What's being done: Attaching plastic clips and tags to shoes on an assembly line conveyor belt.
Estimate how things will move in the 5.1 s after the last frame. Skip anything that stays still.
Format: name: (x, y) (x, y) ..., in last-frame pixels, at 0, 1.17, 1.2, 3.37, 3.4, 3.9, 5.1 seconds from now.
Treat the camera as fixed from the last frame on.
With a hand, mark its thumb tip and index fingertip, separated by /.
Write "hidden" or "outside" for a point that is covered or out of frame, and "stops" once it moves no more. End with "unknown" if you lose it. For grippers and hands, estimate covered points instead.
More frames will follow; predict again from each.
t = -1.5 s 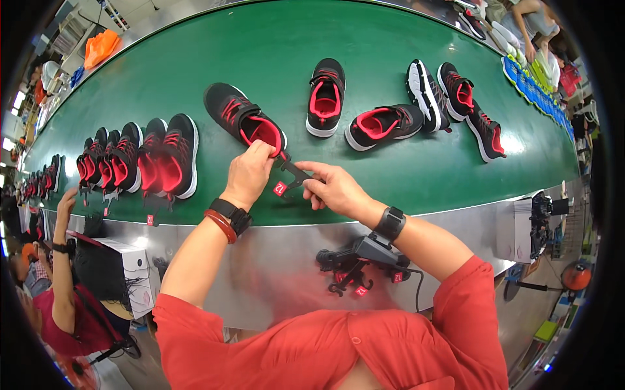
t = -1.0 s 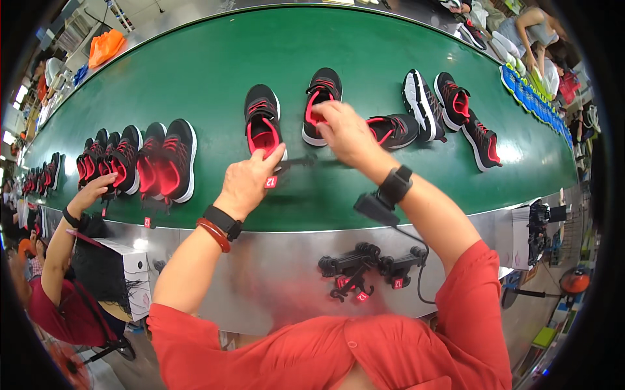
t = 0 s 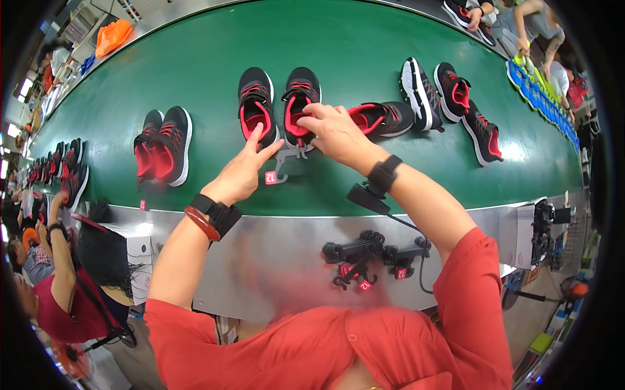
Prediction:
black and red sneaker: (256, 102) (269, 109) stops
black and red sneaker: (379, 120) (382, 132) (381, 132) (332, 117) (333, 117) (330, 103) (315, 114)
black and red sneaker: (421, 95) (421, 95) (421, 95) (389, 103) (389, 103) (366, 104) (357, 108)
black plastic shoe clip with tag: hidden hidden hidden (374, 146) (374, 146) (372, 143) (361, 152)
black plastic shoe clip with tag: hidden hidden hidden (362, 200) (362, 200) (362, 200) (413, 171)
stack of black clips, size 12: (353, 252) (354, 256) (356, 255) (386, 245) stops
left hand: (249, 168)/(276, 147) (337, 156)/(348, 146) (333, 154)/(344, 144) (335, 155)/(342, 145) (335, 154)/(343, 144) (333, 148)/(341, 138) (401, 152)/(402, 151)
right hand: (312, 140)/(303, 127) (375, 262)/(378, 255) (377, 255)/(381, 248) (380, 146)/(386, 134) (380, 147)/(385, 134) (372, 140)/(372, 118) (414, 187)/(416, 170)

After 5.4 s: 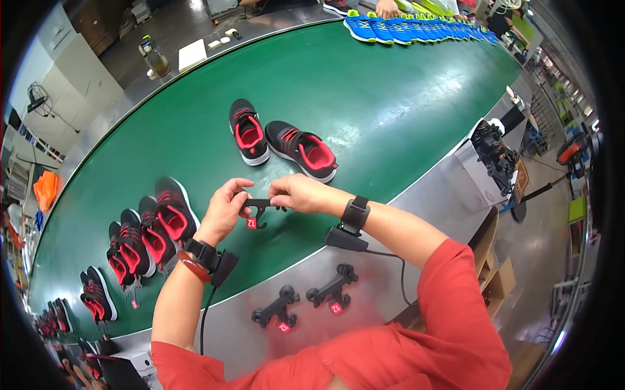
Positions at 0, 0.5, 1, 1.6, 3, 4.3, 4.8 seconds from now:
black and red sneaker: (249, 132) (243, 132) (212, 163) (211, 188) (199, 205) (195, 339) (195, 339)
black and red sneaker: (302, 151) (302, 151) (302, 151) (266, 164) (203, 203) (232, 313) (232, 313)
black plastic shoe clip with tag: (259, 205) (270, 172) (259, 211) (242, 212) (220, 228) (232, 381) (232, 381)
left hand: (245, 194)/(251, 185) (239, 163)/(246, 150) (236, 197)/(239, 192) (234, 224)/(238, 203) (225, 235)/(228, 222) unknown
right hand: (272, 202)/(272, 194) (285, 174)/(277, 162) (277, 213)/(264, 208) (288, 177)/(283, 162) (253, 206)/(247, 197) (352, 204)/(356, 198) (351, 203)/(354, 200)

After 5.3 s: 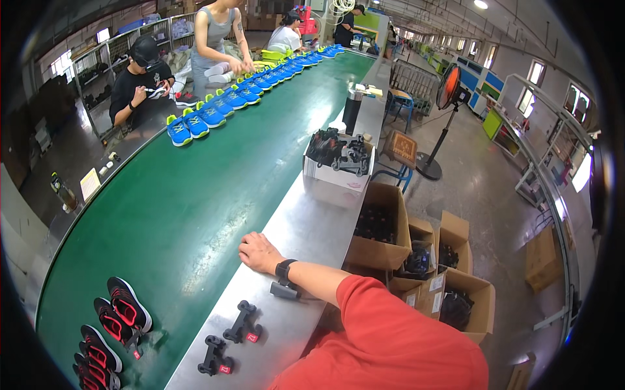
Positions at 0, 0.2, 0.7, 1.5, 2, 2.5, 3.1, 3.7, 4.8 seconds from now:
stack of black clips, size 12: (213, 356) (213, 356) (213, 356) (213, 356) (213, 356) (213, 356) (213, 356) (213, 356) (242, 328)
stack of black clips, size 12: (241, 323) (241, 323) (241, 323) (241, 323) (241, 323) (241, 323) (241, 323) (241, 323) (280, 256)
right hand: (242, 254)/(244, 252) (242, 253)/(245, 253) (242, 253)/(245, 253) (243, 254)/(245, 253) (243, 253)/(246, 253) (243, 254)/(246, 253) (243, 253)/(246, 253) (246, 244)/(249, 241) (292, 251)/(287, 247)

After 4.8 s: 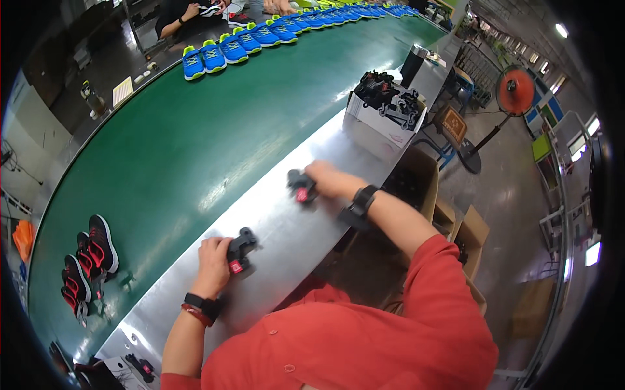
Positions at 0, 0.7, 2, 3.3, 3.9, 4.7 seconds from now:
stack of black clips, size 12: (239, 250) (317, 193) (366, 153) hidden hidden hidden
stack of black clips, size 12: (302, 185) (353, 129) (357, 131) hidden hidden hidden
left hand: (225, 255)/(231, 240) (300, 197)/(311, 185) (280, 218)/(287, 194) outside outside outside
right hand: (316, 184)/(311, 179) (365, 136)/(364, 121) (382, 156)/(374, 146) (141, 371)/(128, 361) (202, 328)/(180, 333) outside

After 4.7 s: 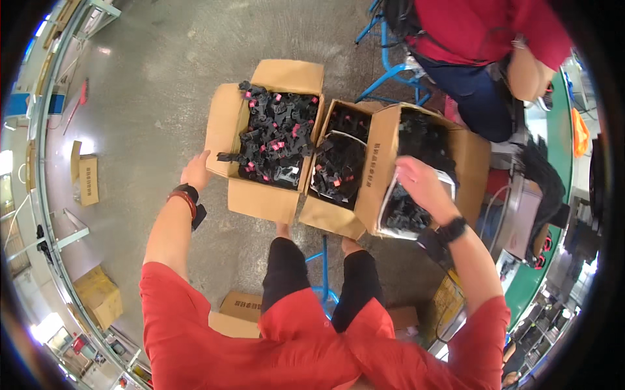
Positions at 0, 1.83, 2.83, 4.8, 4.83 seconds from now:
large bunch of black clip bundles: hidden (277, 177) (256, 164) (477, 290) (478, 290)
left hand: (207, 175)/(208, 152) (266, 181)/(262, 158) (244, 163)/(246, 137) (497, 295)/(503, 273) (497, 295)/(504, 272)
right hand: (396, 181)/(395, 166) (278, 184)/(295, 170) (266, 167)/(270, 161) (491, 314)/(484, 313) (491, 314)/(484, 313)

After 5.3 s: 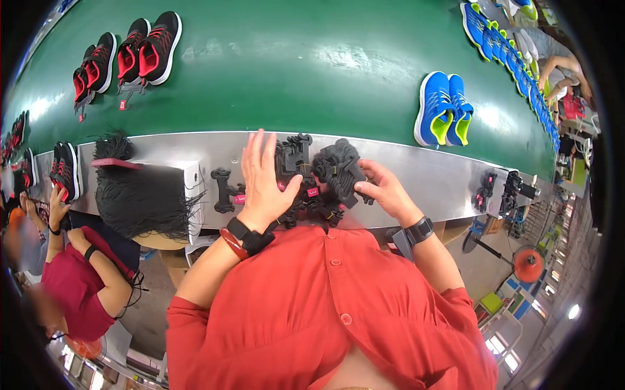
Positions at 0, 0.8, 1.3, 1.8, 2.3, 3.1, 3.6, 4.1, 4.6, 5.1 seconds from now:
large bunch of black clip bundles: (298, 183) (314, 177) stops
stack of black clips, size 3: (341, 171) (415, 182) (450, 202) (448, 226) (422, 190) (420, 184) stops
yellow rubber band: hidden hidden (451, 193) (442, 204) (439, 222) hidden hidden hidden hidden hidden
blue metal stool with dark seat: (331, 259) (331, 259) (331, 259) (331, 259) (331, 259) (331, 259) (331, 259) (331, 287) (341, 288) hidden
left hand: (297, 177)/(278, 131) (417, 187)/(412, 175) (454, 205)/(448, 205) (438, 239)/(441, 219) (424, 195)/(415, 185) (394, 200)/(391, 185) (389, 198)/(389, 197) (372, 212)/(374, 210) (376, 219)/(376, 216) (384, 221)/(382, 217)
right hand: (355, 186)/(357, 164) (440, 171)/(431, 159) (448, 206)/(460, 196) (447, 193)/(442, 193) (443, 221)/(436, 221) (419, 188)/(419, 179) (453, 225)/(451, 225) (360, 290)/(361, 277) (360, 277)/(356, 269) (369, 275)/(367, 273)

